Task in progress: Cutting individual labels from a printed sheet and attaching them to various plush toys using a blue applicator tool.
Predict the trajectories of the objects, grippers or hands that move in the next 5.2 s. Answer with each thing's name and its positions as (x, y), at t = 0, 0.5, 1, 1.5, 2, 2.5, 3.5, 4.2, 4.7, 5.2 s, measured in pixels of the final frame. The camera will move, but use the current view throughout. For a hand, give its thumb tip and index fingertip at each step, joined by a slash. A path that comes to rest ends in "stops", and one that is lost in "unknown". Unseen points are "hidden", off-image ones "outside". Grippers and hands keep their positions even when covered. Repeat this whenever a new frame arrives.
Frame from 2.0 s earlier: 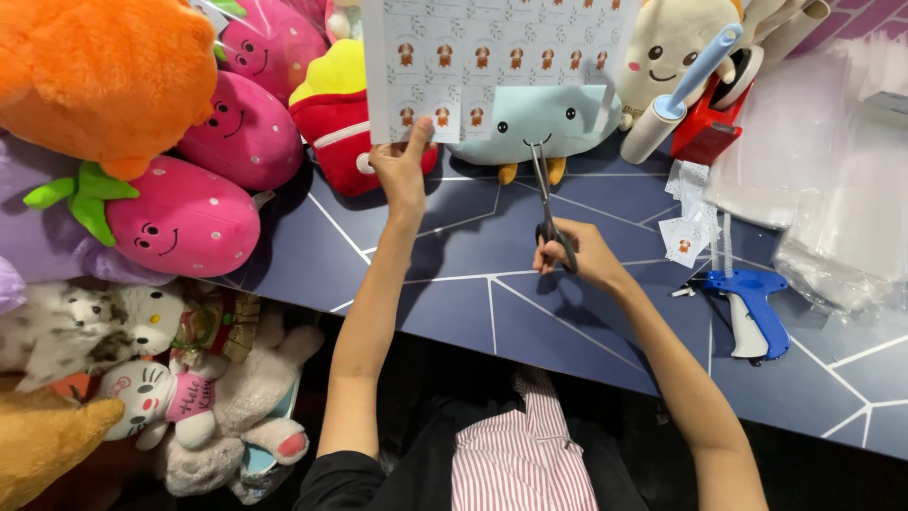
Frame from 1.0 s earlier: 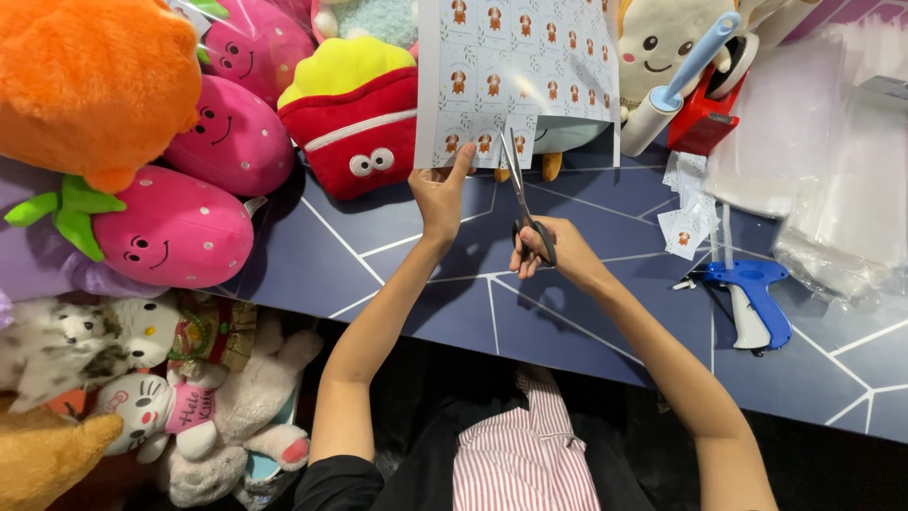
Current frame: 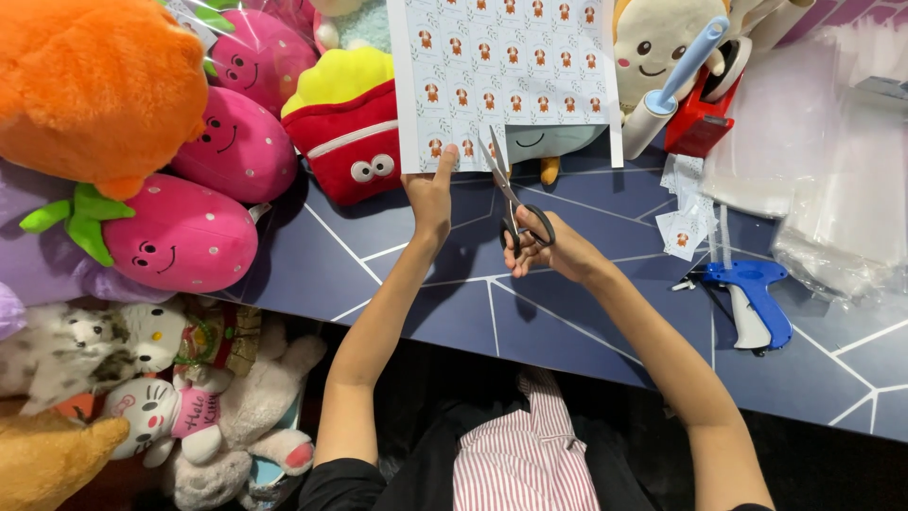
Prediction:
black-handled scissors: (512, 202) (510, 188) (512, 205) (501, 180) (499, 171) (499, 170) (500, 167) (498, 166) (499, 169) (502, 195)
left hand: (455, 145)/(435, 132) (459, 147)/(443, 140) (463, 150)/(445, 144) (464, 154)/(453, 151) (465, 157)/(452, 150) (465, 161)/(450, 149) (469, 160)/(458, 154) (467, 160)/(459, 155) (466, 158)/(460, 156) (460, 139)/(442, 132)
right hand: (515, 201)/(504, 243) (510, 191)/(498, 233) (511, 213)/(505, 251) (493, 190)/(488, 221) (504, 170)/(486, 212) (496, 177)/(482, 203) (493, 177)/(480, 202) (491, 177)/(483, 204) (490, 178)/(484, 204) (506, 210)/(490, 236)

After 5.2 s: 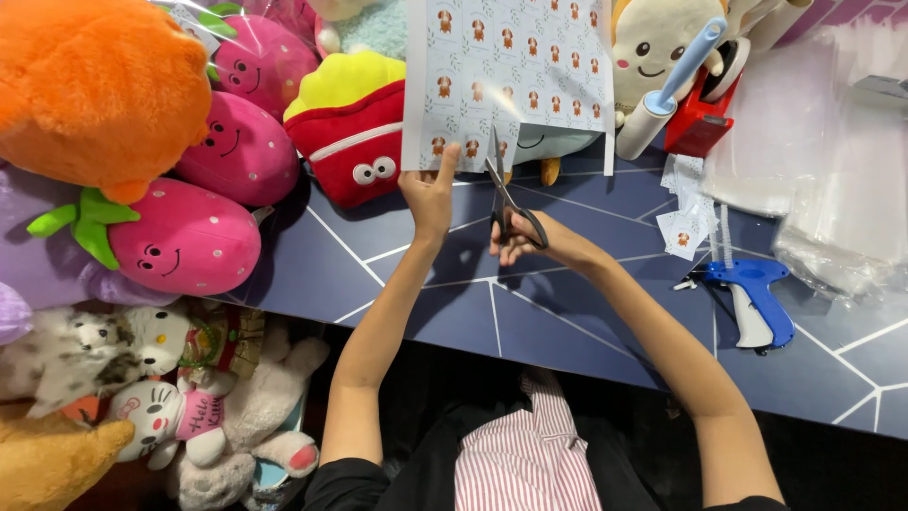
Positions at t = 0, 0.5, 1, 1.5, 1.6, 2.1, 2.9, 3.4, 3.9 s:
printed label sheet: (508, 74) (516, 102) (552, 181) (549, 178) (551, 179) (548, 181) (548, 172) (551, 152) (551, 156)
black-handled scissors: (504, 196) (606, 235) (575, 194) (570, 199) (572, 199) (570, 200) (523, 242) (505, 212) (504, 215)
left hand: (461, 140)/(443, 134) (425, 121)/(410, 103) (464, 143)/(446, 121) (464, 199)/(453, 120) (464, 198)/(456, 125) (478, 197)/(470, 188) (481, 167)/(479, 165) (484, 160)/(473, 155) (486, 165)/(474, 159)
right hand: (507, 211)/(491, 236) (644, 264)/(574, 279) (586, 219)/(554, 241) (570, 226)/(543, 234) (567, 223)/(543, 233) (567, 224)/(542, 234) (525, 257)/(522, 279) (503, 217)/(491, 246) (498, 224)/(496, 248)

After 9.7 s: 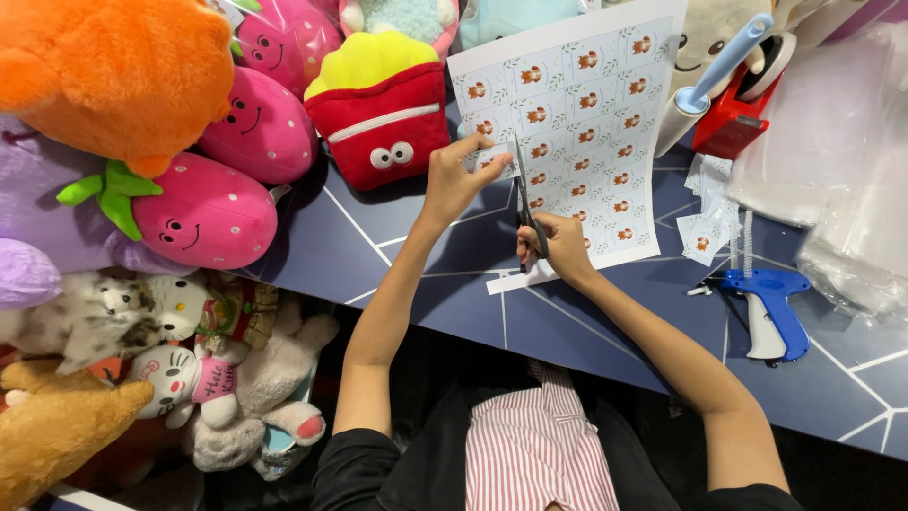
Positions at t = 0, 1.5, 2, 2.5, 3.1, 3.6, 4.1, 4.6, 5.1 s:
printed label sheet: (570, 138) (572, 138) (573, 139) (573, 138) (575, 138) (576, 137) (584, 154) stops
black-handled scissors: (524, 200) (524, 205) (524, 204) (524, 204) (525, 205) (526, 204) (529, 203) (531, 208) (683, 219)
small cut-out bear label: hidden hidden hidden hidden hidden hidden (493, 157) (484, 147) (534, 156)
left hand: (509, 159)/(496, 153) (510, 160)/(496, 152) (509, 160)/(497, 151) (509, 160)/(497, 151) (508, 158)/(498, 151) (508, 154)/(501, 151) (504, 150)/(498, 151) (490, 133)/(485, 137) (521, 157)/(528, 148)
right hand: (512, 230)/(521, 247) (513, 225)/(523, 247) (511, 227)/(524, 247) (511, 227)/(525, 248) (512, 227)/(527, 248) (512, 226)/(525, 247) (510, 223)/(523, 242) (516, 225)/(531, 245) (669, 236)/(668, 235)

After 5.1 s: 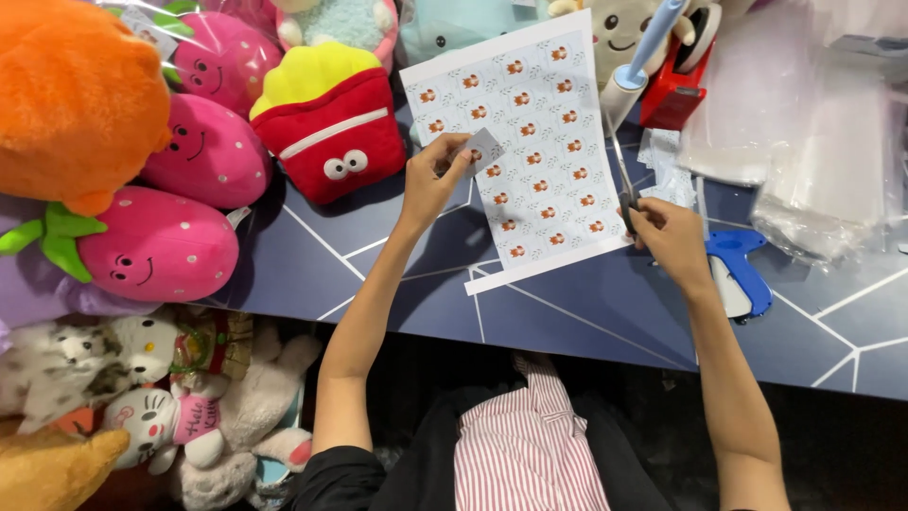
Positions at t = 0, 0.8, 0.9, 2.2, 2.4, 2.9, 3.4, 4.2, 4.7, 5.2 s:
printed label sheet: (528, 145) (528, 145) (528, 145) (531, 146) (533, 143) (506, 163) (465, 158) (463, 269) (395, 253) (367, 228)
small cut-out bear label: (481, 149) (500, 181) (499, 180) (620, 178) (632, 173) (629, 178) (630, 174) stops
left hand: (469, 152)/(474, 141) (506, 176)/(498, 160) (505, 175)/(498, 159) (484, 108)/(472, 61) (489, 101)/(476, 41) (422, 115)/(419, 109) (342, 173)/(335, 162) (393, 283)/(393, 259) (339, 262)/(334, 244) (311, 233)/(300, 218)
right hand: (624, 211)/(623, 210) (633, 191)/(643, 189) (622, 183)/(633, 183) (643, 174)/(646, 182) (661, 162)/(662, 164) (642, 174)/(637, 173) (580, 186)/(590, 175) (555, 241)/(540, 208) (478, 248)/(480, 226) (433, 229)/(445, 199)

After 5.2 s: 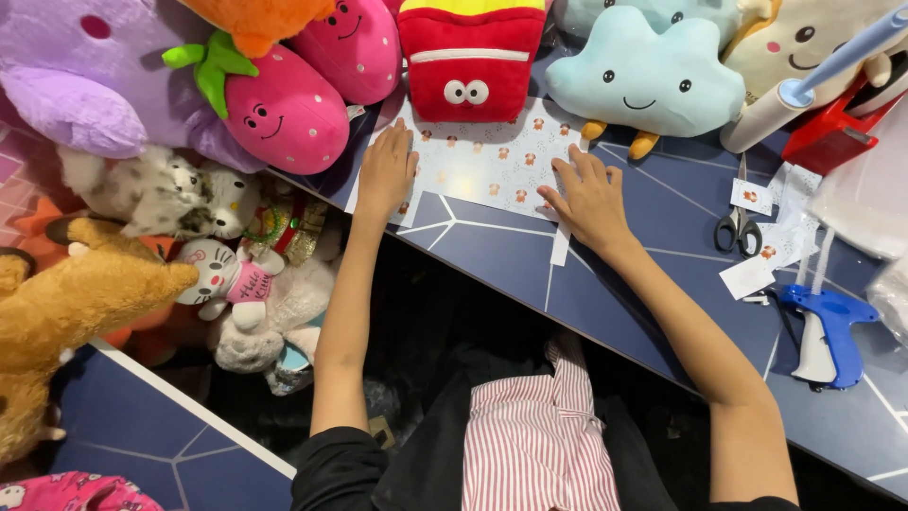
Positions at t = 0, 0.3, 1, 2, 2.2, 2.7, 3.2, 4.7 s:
small cut-out bear label: (752, 197) (752, 197) (752, 197) (752, 197) (752, 197) (752, 197) (752, 197) (757, 171)
light blue cloud plush: (643, 78) (643, 78) (643, 78) (679, 128) (672, 136) (658, 131) (658, 130) (650, 90)
blue tagging gun: (829, 326) (829, 326) (829, 326) (829, 326) (829, 326) (829, 326) (829, 326) (849, 324)
left hand: (416, 152)/(410, 134) (414, 135)/(410, 114) (560, 152)/(566, 123) (641, 97)/(624, 67) (662, 105)/(665, 29) (705, 124)/(710, 93) (704, 118)/(694, 83) (750, 180)/(761, 160)
right hand: (537, 187)/(557, 163) (536, 176)/(553, 149) (666, 185)/(666, 167) (742, 170)/(760, 149) (712, 185)/(734, 166) (708, 179)/(724, 154) (845, 197)/(845, 180) (843, 321)/(867, 327)

